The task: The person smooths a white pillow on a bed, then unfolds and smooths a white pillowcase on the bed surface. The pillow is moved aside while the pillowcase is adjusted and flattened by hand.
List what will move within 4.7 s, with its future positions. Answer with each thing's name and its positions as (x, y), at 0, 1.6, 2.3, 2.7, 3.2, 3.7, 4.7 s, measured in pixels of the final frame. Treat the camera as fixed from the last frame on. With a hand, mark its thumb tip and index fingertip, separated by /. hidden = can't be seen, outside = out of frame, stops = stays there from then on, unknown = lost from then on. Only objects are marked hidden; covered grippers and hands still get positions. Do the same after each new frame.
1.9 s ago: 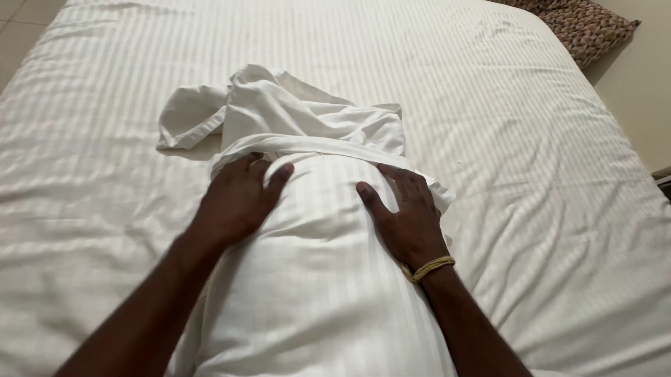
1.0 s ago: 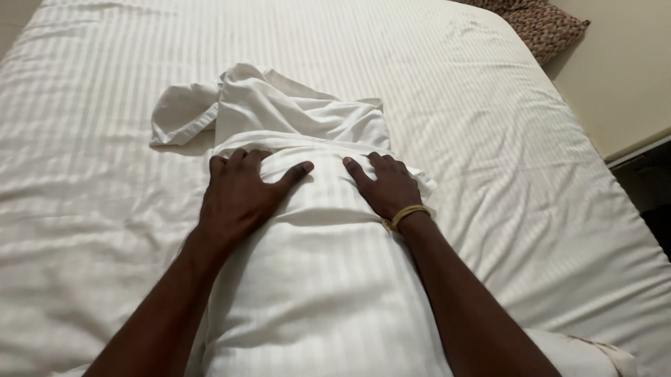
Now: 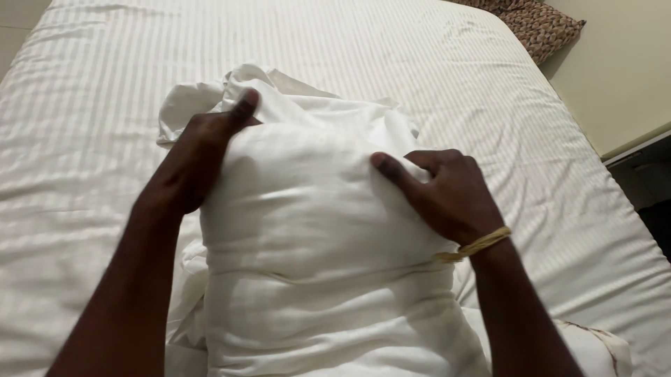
white striped pillow: (330, 257) (325, 249) (341, 238) (351, 250) (344, 248) (345, 250) (344, 233)
left hand: (248, 95)/(266, 120) (218, 126)/(236, 125) (277, 179)/(231, 130) (358, 236)/(346, 174) (329, 205)/(299, 148) (340, 216)/(314, 155) (311, 231)/(268, 136)
right hand: (380, 162)/(419, 191) (429, 242)/(421, 224) (428, 189)/(424, 188) (375, 202)/(378, 158) (395, 186)/(404, 157) (378, 196)/(382, 163) (435, 199)/(429, 181)

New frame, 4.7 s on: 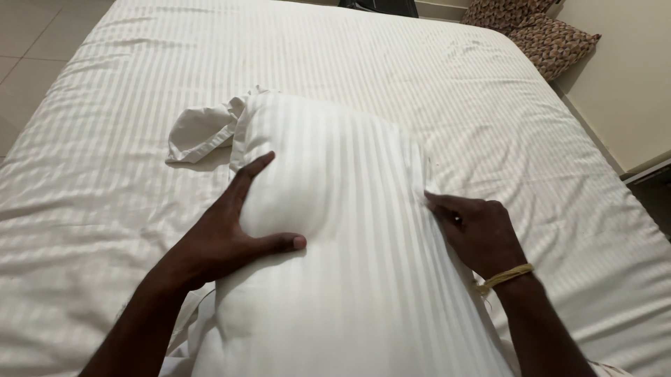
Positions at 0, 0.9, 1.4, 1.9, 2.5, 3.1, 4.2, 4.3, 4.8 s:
white striped pillow: (344, 246) (348, 233) (348, 232) (343, 229) (343, 237) (347, 232) (345, 155) (340, 173) (345, 166)
left hand: (307, 244)/(270, 155) (356, 250)/(337, 183) (339, 232)/(314, 175) (371, 283)/(349, 201) (303, 285)/(258, 190) (280, 320)/(280, 179) (294, 210)/(291, 149) (291, 210)/(285, 155) (347, 244)/(339, 196)
right hand: (435, 212)/(429, 194) (371, 221)/(374, 174) (390, 208)/(393, 176) (350, 256)/(343, 213) (404, 244)/(423, 203) (420, 241)/(423, 204) (410, 187)/(421, 151) (402, 195)/(418, 156) (352, 242)/(364, 191)

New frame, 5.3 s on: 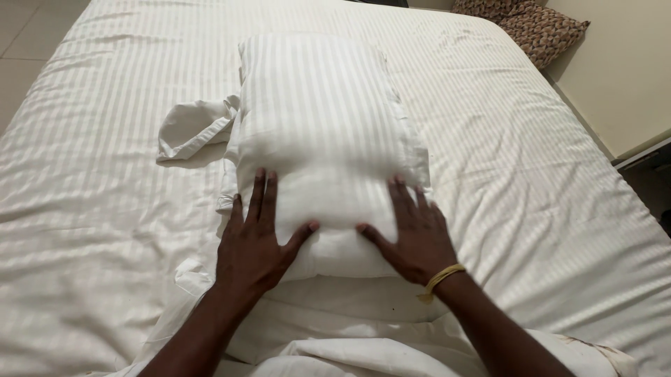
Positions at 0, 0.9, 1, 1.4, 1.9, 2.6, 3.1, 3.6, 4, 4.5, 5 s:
white striped pillow: (330, 159) (322, 161) (324, 159) (329, 157) (344, 130) (474, 117) (435, 112) (372, 115) (337, 155) (336, 159) (330, 155)
left hand: (325, 232)/(285, 173) (321, 287)/(286, 174) (316, 281)/(275, 171) (296, 193)/(278, 181) (301, 177)/(307, 164) (372, 219)/(346, 191) (365, 232)/(295, 142) (330, 193)/(208, 89) (327, 214)/(297, 130) (337, 207)/(327, 164) (358, 257)/(350, 198)
right hand: (361, 227)/(393, 179) (376, 217)/(400, 173) (389, 204)/(413, 173) (345, 227)/(379, 157) (379, 205)/(395, 147) (533, 179)/(560, 171) (510, 189)/(522, 174) (460, 207)/(481, 171) (424, 235)/(432, 192) (437, 254)/(455, 246) (362, 257)/(370, 174)

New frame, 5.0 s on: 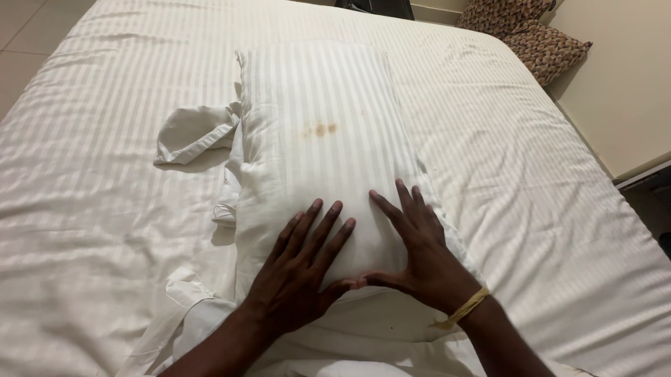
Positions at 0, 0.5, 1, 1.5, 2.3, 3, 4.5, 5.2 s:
white striped pillow: (330, 173) (337, 175) (333, 179) (333, 174) (339, 200) (351, 221) (330, 238) (330, 232)
left hand: (357, 283)/(350, 219) (371, 293)/(345, 197) (383, 303)/(351, 204) (331, 231)/(283, 168) (269, 179)/(268, 191) (283, 203)/(212, 136) (354, 256)/(339, 193) (385, 214)/(364, 169)
right hand: (362, 282)/(372, 193) (350, 246)/(355, 194) (383, 222)/(394, 180) (381, 217)/(400, 178) (432, 178)/(416, 200) (473, 176)/(462, 184) (350, 232)/(343, 192) (371, 226)/(372, 185)

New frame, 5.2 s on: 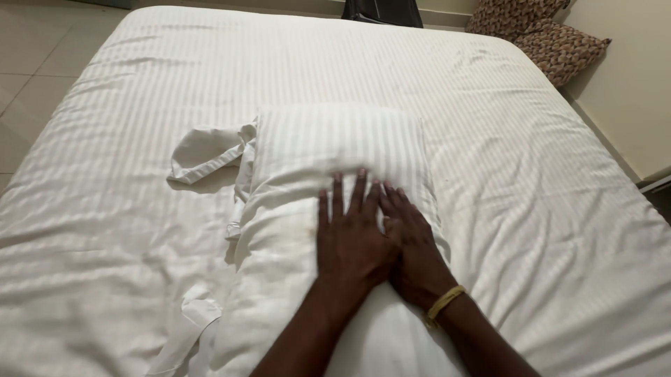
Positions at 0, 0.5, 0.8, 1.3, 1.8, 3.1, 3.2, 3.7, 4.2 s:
white striped pillow: (341, 241) (338, 244) (333, 241) (334, 235) (335, 231) (329, 225) stops
left hand: (394, 222)/(372, 180) (334, 175)/(302, 145) (323, 176)/(290, 141) (326, 182)/(303, 159) (339, 155)/(331, 124) (330, 141)/(307, 117) (330, 140)/(303, 115) (324, 131)/(285, 114) (308, 137)/(273, 116)
right hand: (380, 234)/(379, 195) (365, 236)/(365, 191) (356, 219)/(356, 180) (338, 156)/(347, 127) (345, 160)/(350, 132) (336, 150)/(346, 127) (335, 150)/(350, 124) (335, 141)/(363, 118) (339, 134)/(372, 114)

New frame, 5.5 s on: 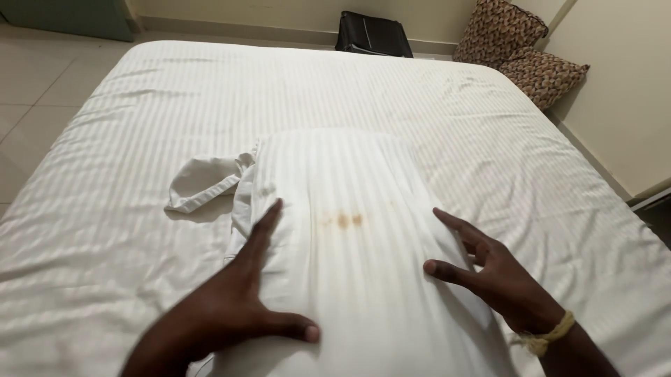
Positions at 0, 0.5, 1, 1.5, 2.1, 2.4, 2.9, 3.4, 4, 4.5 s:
white striped pillow: (356, 251) (461, 191) (551, 178) (502, 202) (519, 211) (511, 212) stops
white pillowcase: (215, 185) (215, 185) (215, 185) (215, 185) (215, 185) (215, 185) (215, 185) (297, 237) (298, 247) (294, 247)
left hand: (313, 330)/(274, 206) (442, 300)/(411, 176) (548, 251)/(502, 154) (536, 252)/(485, 177) (511, 299)/(469, 230) (399, 334)/(399, 294) (253, 292)/(227, 224) (204, 270)/(205, 241) (245, 286)/(215, 246) (229, 292)/(222, 247)
right hand: (424, 262)/(436, 215) (571, 198)/(552, 179) unknown

